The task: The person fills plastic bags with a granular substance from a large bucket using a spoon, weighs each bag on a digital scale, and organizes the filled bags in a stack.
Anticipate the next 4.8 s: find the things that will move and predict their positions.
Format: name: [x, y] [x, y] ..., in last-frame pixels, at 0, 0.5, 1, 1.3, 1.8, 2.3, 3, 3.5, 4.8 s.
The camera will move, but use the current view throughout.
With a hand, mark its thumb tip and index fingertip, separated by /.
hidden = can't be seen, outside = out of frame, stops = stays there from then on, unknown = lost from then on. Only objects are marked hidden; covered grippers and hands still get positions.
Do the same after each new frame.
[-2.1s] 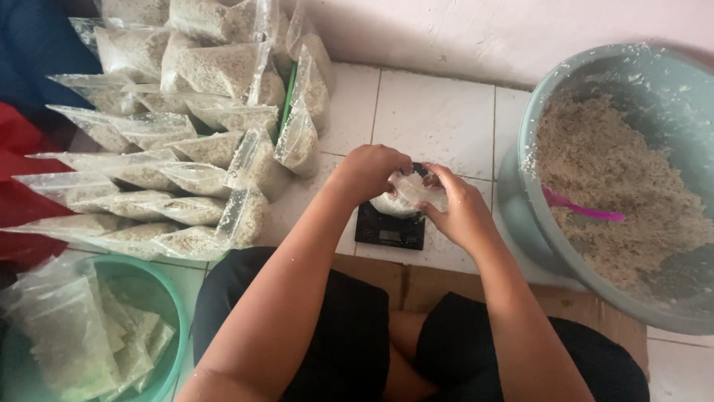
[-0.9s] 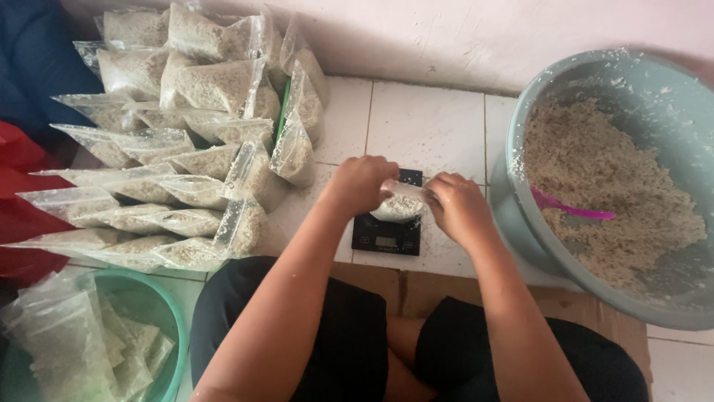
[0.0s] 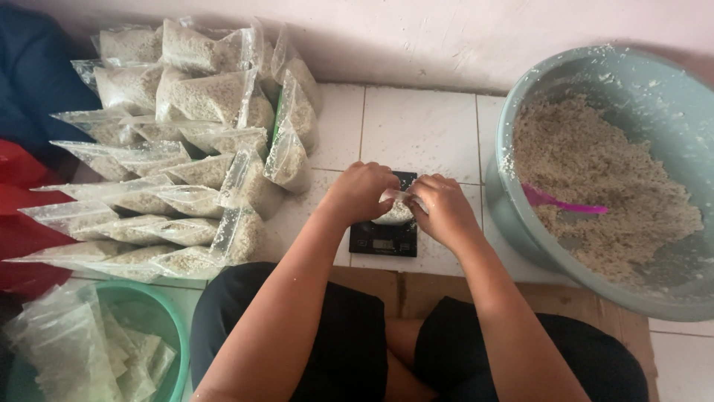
filled clear plastic bag: [395, 208] [397, 210] [399, 206] [399, 208] [397, 209] [397, 209] [398, 205] [397, 208] [332, 181]
left hand: [390, 202]/[392, 193] [397, 202]/[395, 197] [396, 207]/[396, 185] [393, 204]/[396, 191] [392, 201]/[395, 195] [391, 202]/[392, 193] [382, 198]/[385, 188] [394, 202]/[396, 189] [318, 169]/[311, 178]
right hand: [412, 206]/[410, 201] [410, 203]/[410, 200] [417, 207]/[418, 191] [419, 206]/[418, 197] [409, 207]/[410, 202] [411, 206]/[413, 202] [420, 203]/[418, 198] [422, 209]/[422, 196] [408, 197]/[413, 161]

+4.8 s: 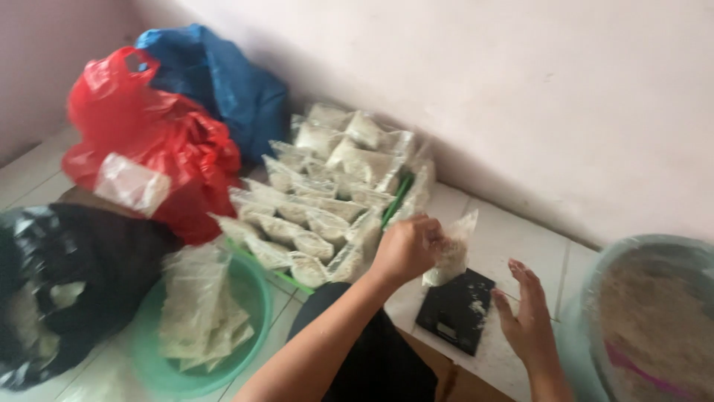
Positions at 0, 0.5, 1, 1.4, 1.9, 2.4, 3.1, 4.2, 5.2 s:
filled clear plastic bag: [450, 252] [326, 171] [303, 148] [301, 166] [300, 167] [301, 166] [310, 172] stops
clear plastic zip bag: hidden hidden hidden hidden hidden hidden [193, 279] [200, 277] [203, 258]
left hand: [441, 240]/[434, 244] [316, 149]/[318, 155] [301, 145]/[301, 149] [319, 179]/[327, 181] [323, 181]/[327, 178] [334, 189]/[327, 172] [220, 284]/[169, 281] [222, 296]/[165, 281] [233, 270]/[170, 243]
right hand: [497, 292]/[509, 266] [493, 298]/[502, 273] [482, 298]/[490, 278] [474, 294]/[485, 276] [476, 298]/[486, 277] [477, 299]/[487, 277] [469, 322]/[475, 321] [471, 322]/[482, 320] [473, 322]/[482, 319]

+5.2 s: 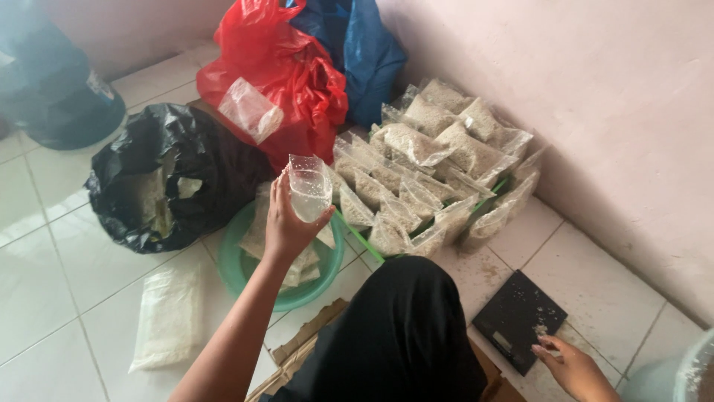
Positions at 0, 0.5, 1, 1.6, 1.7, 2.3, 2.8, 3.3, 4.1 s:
clear plastic zip bag: [310, 192] [569, 237] [593, 309] [578, 315] [581, 318] [574, 330] [580, 327] [588, 328] outside
left hand: [333, 211]/[287, 170] [569, 275]/[567, 197] [577, 346]/[595, 280] [578, 341]/[594, 290] [582, 345]/[595, 297] [573, 355]/[587, 310] [581, 352]/[592, 309] [582, 356]/[604, 312] outside
right hand: [532, 341]/[540, 343] [644, 356]/[659, 334] [602, 330]/[606, 331] outside outside outside outside outside outside

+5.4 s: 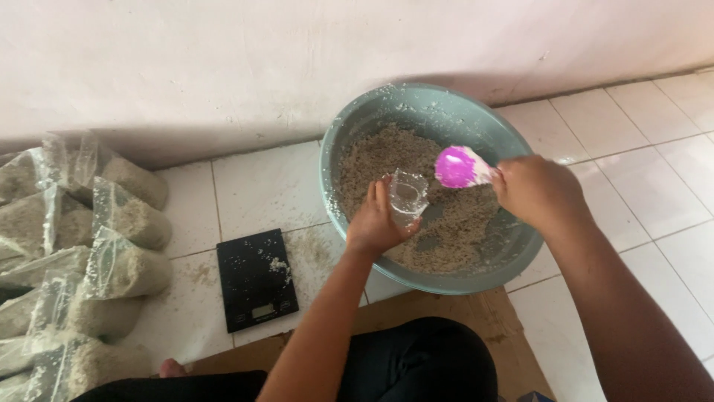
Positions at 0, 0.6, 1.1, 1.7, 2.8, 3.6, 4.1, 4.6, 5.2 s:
magenta plastic spoon: [471, 170] [460, 213] [455, 235] [442, 221] [411, 172] [426, 235] [432, 230] [452, 169] [428, 173]
left hand: [421, 228]/[388, 180] [407, 228]/[379, 175] [407, 220]/[378, 174] [408, 220]/[380, 175] [408, 221]/[376, 174] [408, 220]/[377, 174] [406, 220]/[377, 175] stops
right hand: [498, 178]/[510, 190] [490, 197]/[492, 204] [467, 231]/[473, 237] [459, 226]/[475, 231] [445, 175]/[452, 193] [437, 231]/[440, 236] [444, 231]/[456, 240] [479, 171]/[481, 180] [452, 165]/[474, 173]

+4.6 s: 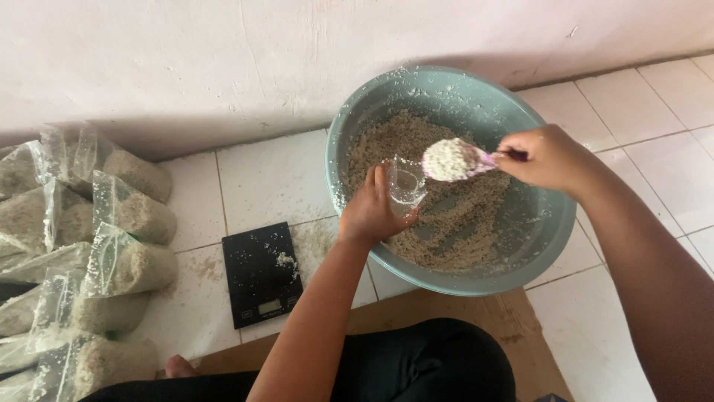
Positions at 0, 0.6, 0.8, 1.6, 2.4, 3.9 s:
magenta plastic spoon: [469, 161] [443, 165] [431, 169] [454, 193] [443, 231] [461, 159]
right hand: [498, 163]/[500, 172] [469, 156]/[493, 165] [459, 157]/[473, 176] [485, 200]/[489, 208] [456, 226]/[461, 235] [507, 168]/[491, 166]

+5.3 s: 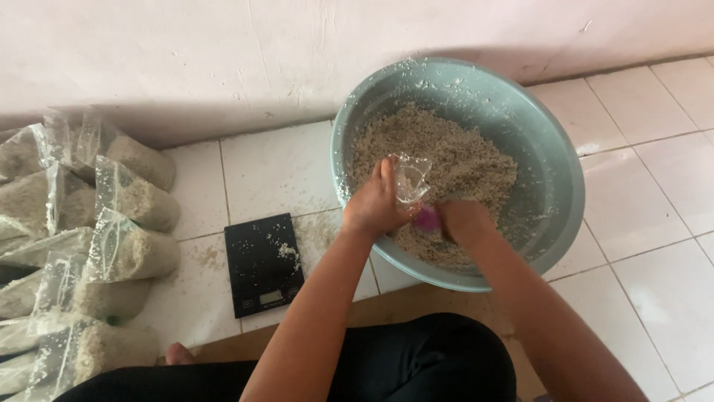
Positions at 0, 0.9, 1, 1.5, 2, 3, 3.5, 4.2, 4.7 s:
clear plastic zip bag: [411, 182] [410, 182] [408, 181] [412, 188] [409, 189] [409, 183] [420, 169] [317, 245] [317, 245]
magenta plastic spoon: [430, 219] [480, 164] [467, 159] [428, 172] [430, 173] [422, 230] stops
left hand: [426, 211]/[390, 164] [423, 211]/[389, 159] [425, 209]/[390, 162] [430, 210]/[390, 163] [429, 211]/[390, 163] [426, 213]/[392, 164] [442, 189]/[407, 130] [334, 263]/[303, 217] [327, 279]/[298, 215]
right hand: [447, 222]/[447, 223] [511, 175]/[504, 187] [495, 173]/[493, 181] [459, 182]/[460, 186] [459, 183]/[459, 184] [428, 205]/[430, 198] [433, 191]/[426, 186] [333, 257]/[326, 254] [341, 266]/[331, 260]

